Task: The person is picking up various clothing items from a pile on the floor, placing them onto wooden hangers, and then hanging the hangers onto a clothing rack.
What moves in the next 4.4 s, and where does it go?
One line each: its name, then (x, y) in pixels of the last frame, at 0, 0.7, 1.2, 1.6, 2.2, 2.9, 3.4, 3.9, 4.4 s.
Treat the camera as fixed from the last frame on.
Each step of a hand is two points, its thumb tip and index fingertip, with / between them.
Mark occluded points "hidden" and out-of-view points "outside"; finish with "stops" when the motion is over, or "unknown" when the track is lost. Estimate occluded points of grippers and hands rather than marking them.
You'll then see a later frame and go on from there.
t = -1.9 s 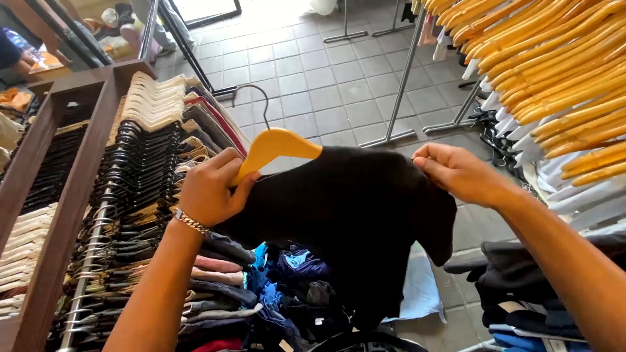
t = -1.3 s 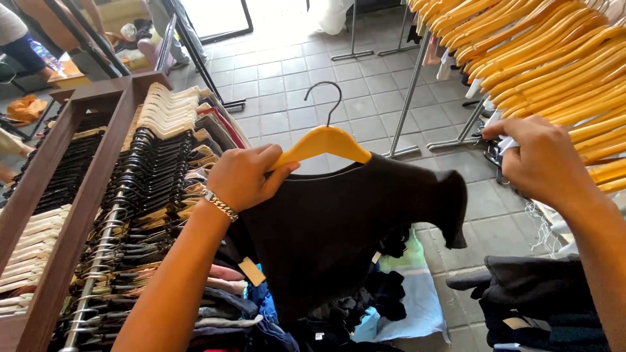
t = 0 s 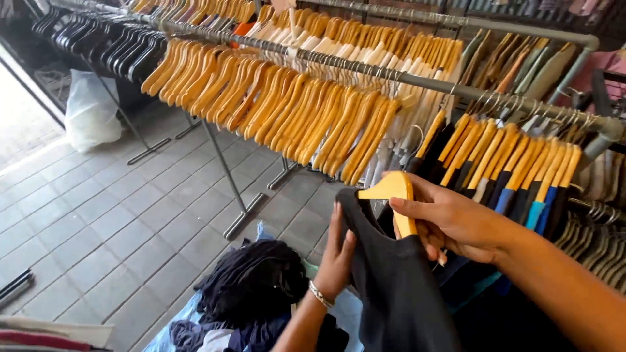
black T-shirt: (401, 288) (375, 202) (370, 199) (372, 207) (396, 210) stops
wooden hanger: (395, 188) (409, 106) (407, 120) (402, 130) (448, 132) stops
left hand: (352, 234)/(339, 204) (349, 247)/(350, 229) (371, 248)/(340, 241) (332, 257)/(333, 249) outside outside outside outside outside
right hand: (390, 204)/(384, 179) (398, 108)/(412, 100) (399, 115)/(408, 118) (412, 94)/(415, 71) (434, 123)/(440, 87) outside outside outside outside

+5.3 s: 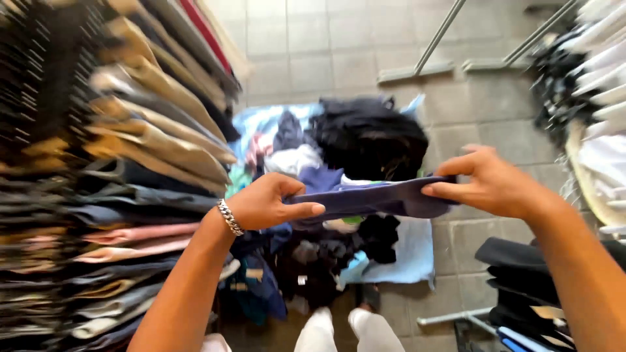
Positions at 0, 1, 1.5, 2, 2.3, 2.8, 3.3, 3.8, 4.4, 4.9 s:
navy, green and white striped polo shirt: (367, 198) outside (470, 306) (548, 290) (430, 268) (491, 308) outside outside outside outside
wooden hanger: outside outside outside outside outside hidden hidden (497, 241) (498, 253) (522, 217)
right hand: (427, 190)/(433, 195) (391, 349)/(381, 299) outside outside unknown

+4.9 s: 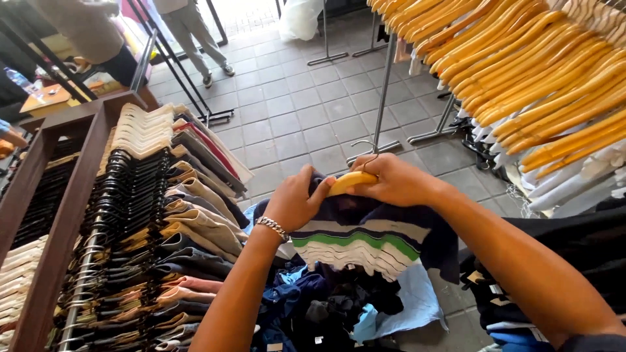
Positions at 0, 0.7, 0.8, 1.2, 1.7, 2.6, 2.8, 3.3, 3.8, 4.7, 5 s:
navy, green and white striped polo shirt: (357, 233) (356, 226) (347, 224) (340, 204) (323, 203) (325, 219) (324, 219) (328, 207) (328, 198) (333, 198) (335, 201)
wooden hanger: (352, 181) (323, 146) (315, 146) (321, 139) (288, 149) (293, 179) (294, 178) (298, 177) (290, 173) (302, 171) (296, 174)
left hand: (333, 182)/(317, 184) (315, 173)/(310, 187) (314, 171)/(309, 186) (328, 234)/(300, 154) (290, 181)/(296, 197) (316, 225)/(315, 218) (317, 224)/(317, 217) (327, 218)/(319, 219) (324, 204)/(322, 214) (339, 199)/(337, 212) (335, 207)/(332, 216)
right hand: (353, 195)/(354, 192) (358, 178)/(367, 146) (365, 181)/(379, 184) (352, 186)/(356, 197) (339, 190)/(333, 187) (322, 218)/(316, 203) (323, 217)/(319, 207) (325, 217)/(326, 211) (330, 209)/(332, 203) (341, 201)/(339, 201) (345, 208)/(341, 206)

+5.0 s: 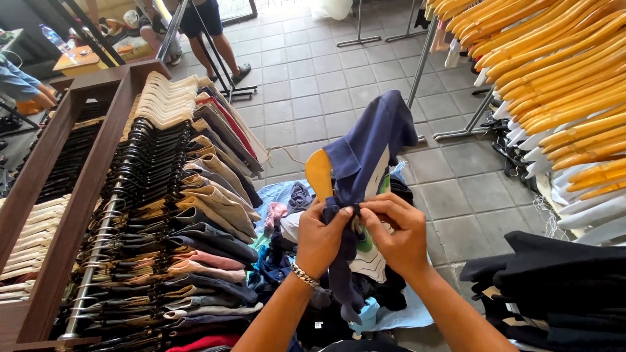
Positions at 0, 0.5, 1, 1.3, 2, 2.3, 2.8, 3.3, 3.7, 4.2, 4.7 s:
navy, green and white striped polo shirt: (356, 200) (360, 209) (359, 228) (363, 228) (353, 233) (359, 232) (363, 235) (364, 226) (364, 214) (359, 211) (335, 201)
wooden hanger: (318, 168) (330, 171) (337, 179) (338, 184) (330, 182) (337, 180) (344, 181) (346, 183) (340, 176) (331, 174) (307, 178)
left hand: (355, 207)/(351, 216) (359, 219)/(359, 215) (350, 219)/(357, 222) (366, 242)/(358, 233) (358, 222)/(356, 222) (360, 220)/(362, 218) (363, 215)/(368, 213) (366, 207)/(372, 221) (364, 208)/(371, 214) (362, 208)/(368, 212) (343, 208)/(349, 212)
right hand: (366, 209)/(362, 207) (369, 214)/(365, 218) (350, 231)/(360, 206) (353, 218)/(354, 214) (371, 221)/(367, 207) (371, 222)/(366, 211) (370, 222)/(371, 209) (367, 224)/(376, 225) (369, 222)/(374, 210) (365, 218)/(372, 217) (343, 217)/(351, 223)

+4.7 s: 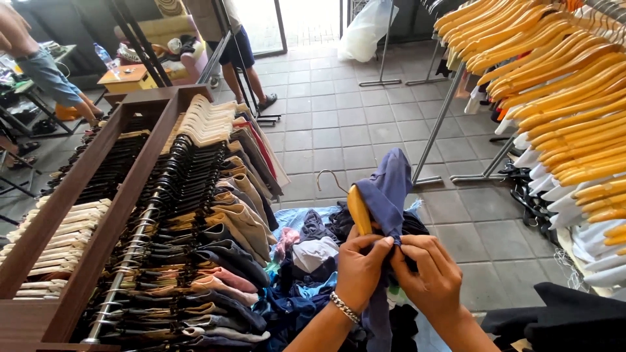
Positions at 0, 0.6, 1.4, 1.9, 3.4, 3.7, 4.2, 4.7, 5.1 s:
navy, green and white striped polo shirt: (383, 230) (339, 238) (329, 265) (328, 255) (325, 267) (327, 263) (335, 252) (375, 249) (420, 296)
wooden hanger: (357, 205) (316, 212) (316, 231) (312, 228) (298, 246) (302, 242) (308, 236) (353, 229) (429, 255)
left hand: (390, 237)/(394, 243) (346, 251)/(348, 253) (329, 272)/(339, 276) (333, 264)/(340, 264) (333, 277)/(340, 289) (338, 270)/(344, 283) (343, 269)/(344, 282) (375, 275)/(373, 282) (408, 316)/(409, 308)
right hand: (394, 246)/(401, 253) (353, 251)/(348, 248) (331, 282)/(337, 272) (342, 268)/(341, 261) (340, 287)/(344, 284) (336, 278)/(347, 288) (357, 282)/(363, 279) (371, 286)/(374, 283) (445, 284)/(428, 239)

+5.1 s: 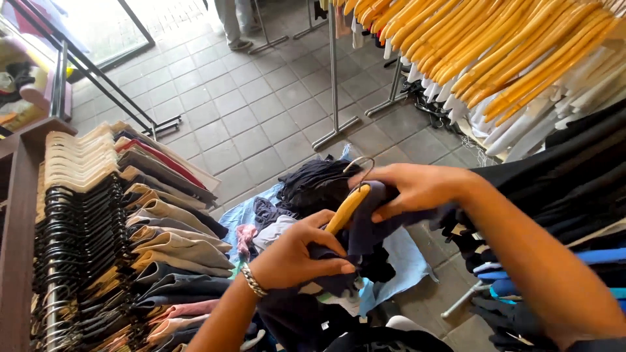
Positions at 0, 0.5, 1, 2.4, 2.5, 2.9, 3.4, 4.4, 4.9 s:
navy, green and white striped polo shirt: (357, 244) (384, 217) (400, 178) (391, 185) (392, 175) (437, 171) (521, 209) (544, 141) (557, 142)
wooden hanger: (350, 203) (359, 155) (376, 126) (378, 101) (387, 92) (435, 116) (555, 160) outside outside
left hand: (350, 271)/(349, 262) (331, 187)/(321, 160) (331, 152)/(324, 146) (358, 125)/(333, 121) (365, 118)/(349, 98) (412, 136)/(391, 121) (512, 171)/(477, 116) (492, 179)/(500, 178) (492, 188)/(499, 184)
right hand: (375, 222)/(348, 186) (405, 178)/(368, 160) (426, 145)/(395, 127) (541, 161)/(541, 153) (500, 160)/(495, 100) (452, 143)/(422, 124) (564, 134)/(524, 153) outside outside

